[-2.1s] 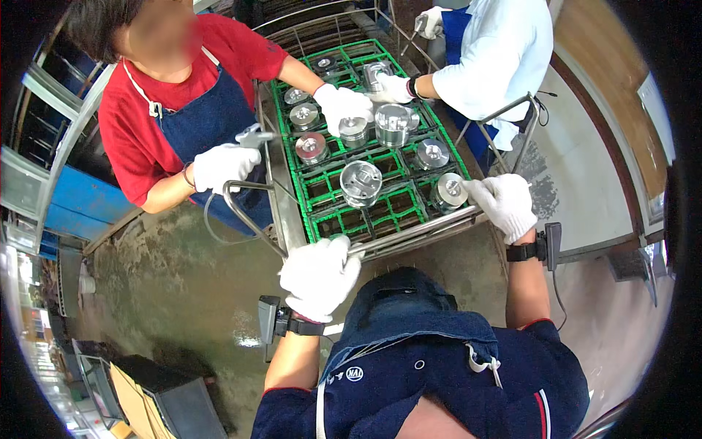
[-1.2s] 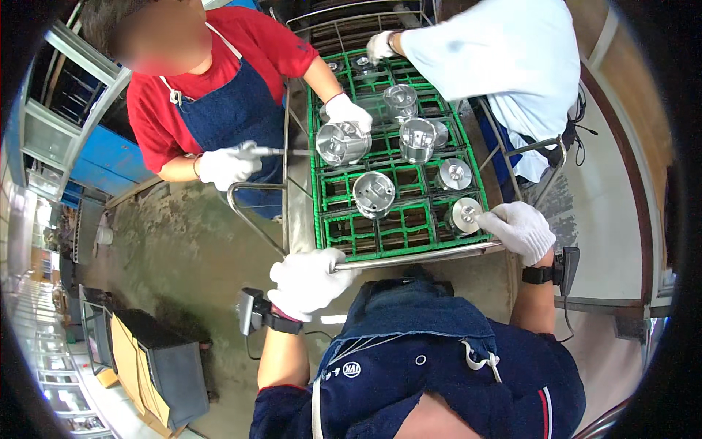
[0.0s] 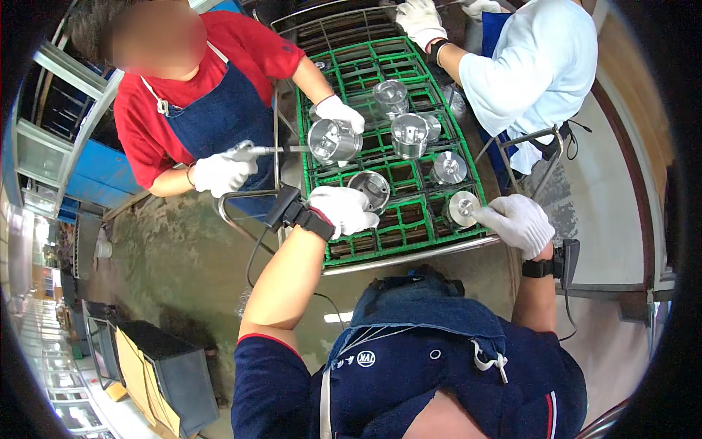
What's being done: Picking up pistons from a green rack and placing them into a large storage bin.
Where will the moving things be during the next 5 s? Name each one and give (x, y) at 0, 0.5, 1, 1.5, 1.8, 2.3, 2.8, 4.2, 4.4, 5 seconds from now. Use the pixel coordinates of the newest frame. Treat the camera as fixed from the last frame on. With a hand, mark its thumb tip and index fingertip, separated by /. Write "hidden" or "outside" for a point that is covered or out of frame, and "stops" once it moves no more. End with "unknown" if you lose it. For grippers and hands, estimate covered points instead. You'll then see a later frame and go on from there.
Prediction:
pair of silver pistons: (369, 191) (369, 191) (369, 191) (369, 191) (361, 171) (367, 200) (369, 214) (385, 185) (386, 136) (493, 415)
pair of silver pistons: (401, 119) (401, 119) (401, 119) (401, 119) (401, 119) (401, 119) (409, 127) (492, 332) (501, 389) outside
left hand: (375, 220)/(354, 221) (371, 221)/(354, 221) (370, 221)/(351, 221) (371, 194)/(367, 168) (371, 193)/(360, 169) (378, 211)/(357, 197) (382, 223)/(368, 213) (379, 177)/(378, 168) (354, 119)/(354, 110) (493, 407)/(511, 405)
right hand: (478, 213)/(491, 222) (477, 211)/(491, 222) (476, 210)/(489, 222) (476, 208)/(485, 215) (477, 208)/(486, 217) (428, 147)/(442, 135) (409, 136)/(415, 136) (501, 321)/(501, 313) (491, 387)/(505, 375) outside

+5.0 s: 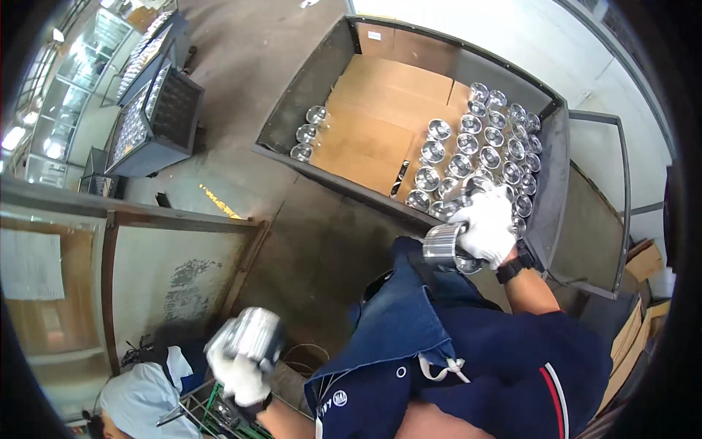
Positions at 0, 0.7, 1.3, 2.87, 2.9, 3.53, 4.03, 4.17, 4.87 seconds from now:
pair of silver pistons: (248, 338) (355, 154) (375, 187) hidden hidden hidden hidden hidden hidden
pair of silver pistons: (463, 228) (432, 178) (399, 195) hidden hidden hidden hidden hidden hidden
left hand: (242, 354)/(230, 332) (363, 162)/(366, 154) (374, 197)/(376, 196) (281, 438)/outside outside outside (296, 429)/(297, 432) (286, 418)/(287, 421) (288, 435)/(291, 433)
right hand: (461, 230)/(455, 221) (428, 180)/(428, 173) (392, 195)/(396, 197) (256, 336)/(242, 329) (247, 353)/(233, 346) (223, 432)/(219, 421) (229, 426)/(228, 419) (222, 408)/(223, 406) (229, 429)/(223, 414)

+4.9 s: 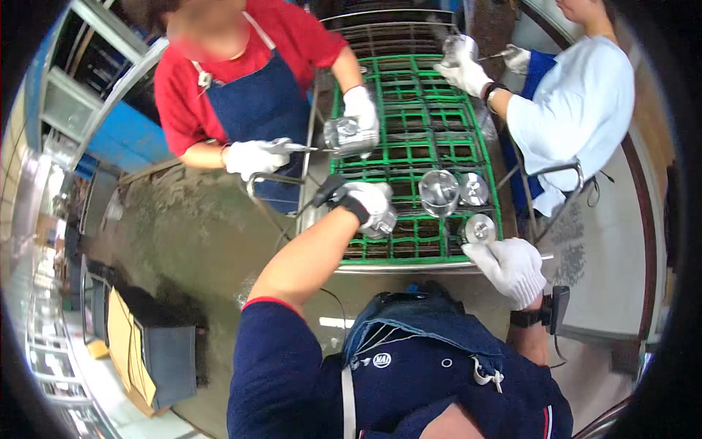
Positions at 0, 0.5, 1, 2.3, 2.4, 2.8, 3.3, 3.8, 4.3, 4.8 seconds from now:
silver piston: (380, 219) (362, 211) (354, 199) (360, 207) (356, 206) (356, 207) (362, 207) (362, 207) (365, 206) (355, 210)
silver piston: (439, 192) (439, 192) (433, 199) (394, 216) (390, 216) (392, 213) (395, 212) (396, 212) (398, 214) (392, 214)
left hand: (373, 206)/(371, 207) (356, 230)/(355, 224) (405, 204)/(381, 208) (382, 216)/(375, 220) (378, 219)/(370, 220) (373, 215)/(374, 214) (371, 220)/(375, 218) (381, 217)/(377, 216) (383, 224)/(375, 214) (395, 216)/(381, 214)
right hand: (465, 254)/(483, 259) (446, 210)/(451, 190) (431, 192)/(443, 181) (431, 214)/(438, 192) (454, 229)/(463, 208) (476, 237)/(487, 244) (477, 237)/(487, 244) (479, 237)/(489, 246) (477, 239)/(488, 247) (453, 178)/(460, 156)

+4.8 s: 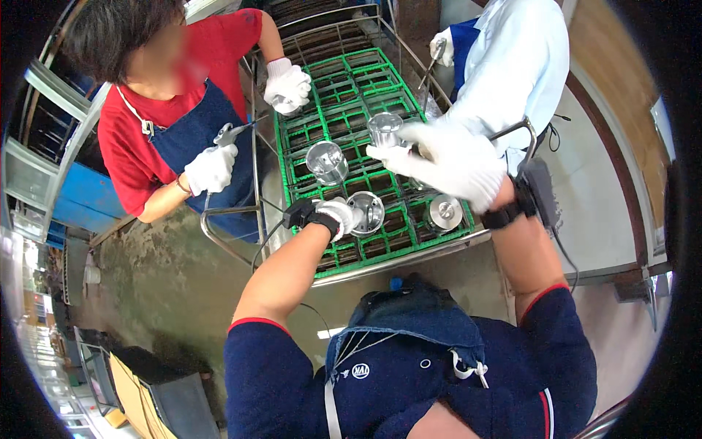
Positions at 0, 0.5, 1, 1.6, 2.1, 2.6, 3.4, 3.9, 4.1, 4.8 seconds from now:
silver piston: (327, 214) (325, 219) (329, 216) (333, 209) (429, 209) (509, 382) outside (488, 413) (487, 415) (498, 428)
silver piston: (364, 213) (366, 219) (374, 219) (369, 223) (411, 224) (474, 386) outside (487, 399) (486, 401) (497, 417)
pair of silver pistons: (385, 131) (385, 139) (351, 155) (385, 145) (528, 386) outside outside outside outside outside
left hand: (367, 214)/(353, 214) (360, 221)/(343, 223) (370, 216)/(351, 219) (368, 210)/(359, 208) (405, 206)/(425, 174) (491, 378)/(501, 385) outside (483, 408)/(482, 406) (482, 409)/(480, 411) (518, 409)/(520, 408)
right hand: (413, 163)/(417, 141) (366, 157)/(370, 151) (339, 159)/(357, 155) (407, 143)/(415, 142) (519, 387)/(539, 366) outside outside outside outside (511, 436)/(511, 434)

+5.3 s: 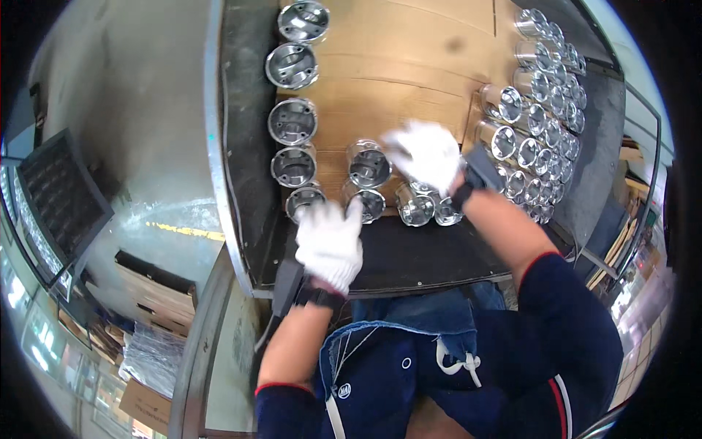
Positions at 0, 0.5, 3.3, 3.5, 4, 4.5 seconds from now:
pair of silver pistons: (417, 203) (411, 184) (425, 166) hidden hidden hidden
silver piston: (369, 165) (350, 163) (337, 137) (337, 137) hidden hidden
silver piston: (365, 204) (347, 206) (346, 198) (346, 198) hidden hidden
left hand: (353, 237)/(352, 203) (358, 183)/(356, 182) (436, 314)/(417, 311) (435, 330)/(419, 328) (437, 381)/(424, 380) (445, 434)/(444, 437)
right hand: (391, 156)/(386, 139) (400, 200)/(401, 196) (408, 171)/(409, 163) (414, 209)/(405, 186) (376, 420)/(366, 423) (373, 435)/(369, 438)

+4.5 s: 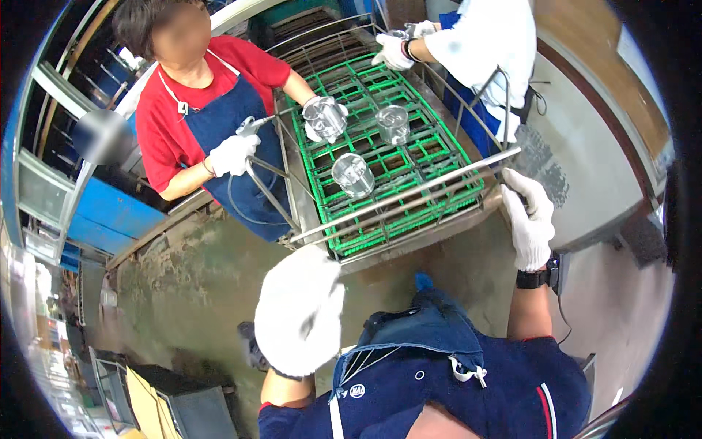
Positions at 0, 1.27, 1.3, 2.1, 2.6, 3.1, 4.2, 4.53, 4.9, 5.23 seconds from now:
pair of silver pistons: (352, 175) (352, 175) (352, 175) (337, 169) (357, 186) (364, 193) (363, 198) (365, 188) (357, 163) (400, 115)
pair of silver pistons: (393, 124) (393, 124) (393, 124) (393, 124) (393, 124) (383, 114) (382, 115) (452, 135) (509, 367) outside
left hand: (337, 291)/(331, 277) (368, 203)/(372, 179) (357, 182)/(358, 162) (339, 178)/(335, 171) (359, 192)/(356, 185) (372, 200)/(371, 194) (368, 201)/(367, 198) (371, 195)/(365, 188) (354, 157)/(351, 151) (400, 86)/(367, 80)
right hand: (505, 191)/(507, 175) (458, 141)/(458, 135) (459, 141)/(459, 135) (457, 138)/(458, 134) (445, 135)/(442, 120) (370, 119)/(371, 120) (385, 103)/(387, 101) (468, 141)/(455, 111) (504, 384)/(518, 370) outside

